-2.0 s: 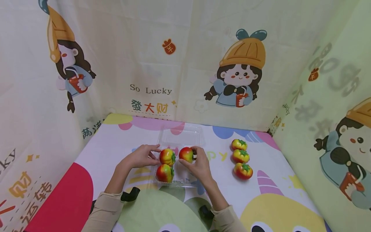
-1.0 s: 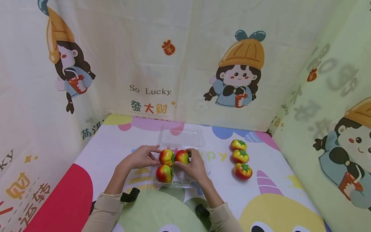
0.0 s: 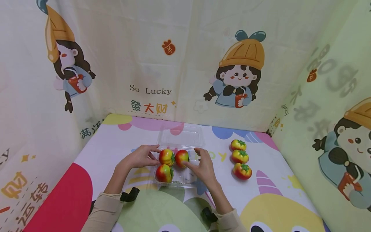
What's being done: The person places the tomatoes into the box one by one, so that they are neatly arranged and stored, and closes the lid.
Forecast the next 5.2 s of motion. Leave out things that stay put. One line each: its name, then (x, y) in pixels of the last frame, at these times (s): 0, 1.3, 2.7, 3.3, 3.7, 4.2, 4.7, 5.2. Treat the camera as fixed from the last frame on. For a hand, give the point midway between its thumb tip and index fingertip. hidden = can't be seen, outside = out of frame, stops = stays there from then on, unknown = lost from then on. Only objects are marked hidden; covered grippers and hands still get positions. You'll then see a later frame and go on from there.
right hand: (188, 157) (207, 158) (225, 161) (233, 161) (236, 163) (240, 166) (243, 170) (244, 170)

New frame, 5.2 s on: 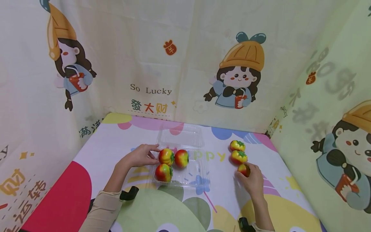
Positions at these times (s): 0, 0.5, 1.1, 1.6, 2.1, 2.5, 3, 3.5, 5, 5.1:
red-yellow tomato: (244, 170) (243, 167) (233, 164) (226, 162) (220, 162) (213, 161) (207, 161) (199, 164) (181, 172) (181, 172)
right hand: (243, 170) (242, 166) (233, 163) (224, 162) (218, 160) (210, 160) (204, 160) (195, 163) (177, 171) (177, 171)

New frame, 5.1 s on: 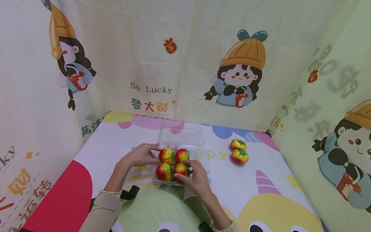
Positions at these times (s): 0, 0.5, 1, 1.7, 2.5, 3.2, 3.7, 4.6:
right hand: (177, 170) (181, 168) (191, 165) (204, 161) (216, 157) (226, 154) (230, 153) (236, 152)

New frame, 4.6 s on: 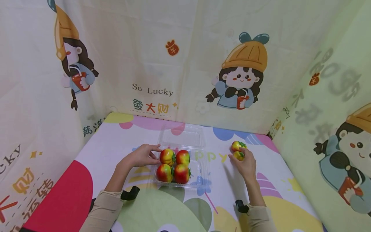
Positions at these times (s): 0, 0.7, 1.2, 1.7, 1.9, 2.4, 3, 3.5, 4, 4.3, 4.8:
red-yellow tomato: (239, 156) (240, 157) (242, 158) (244, 159) (243, 159) (241, 157) (237, 154) (232, 154) (228, 153) (225, 153) (218, 153)
right hand: (237, 154) (239, 156) (242, 158) (243, 160) (243, 159) (241, 156) (237, 153) (232, 153) (227, 153) (224, 152) (217, 153)

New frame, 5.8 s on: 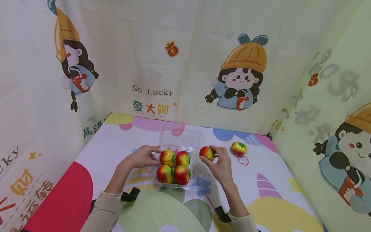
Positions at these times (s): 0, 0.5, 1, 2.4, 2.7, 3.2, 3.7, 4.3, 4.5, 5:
red-yellow tomato: (207, 154) (202, 155) (198, 157) (197, 161) stops
right hand: (205, 154) (200, 155) (197, 156) (199, 159) (202, 159) (207, 159) (213, 157) (217, 155) (219, 155) (222, 152)

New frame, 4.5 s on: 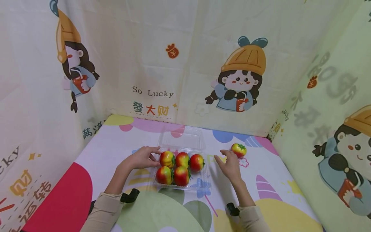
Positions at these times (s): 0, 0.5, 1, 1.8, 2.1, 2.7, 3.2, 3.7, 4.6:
right hand: (219, 156) (221, 153) (227, 151) (233, 147) (234, 146) (236, 146) (237, 146) (237, 150) (238, 150)

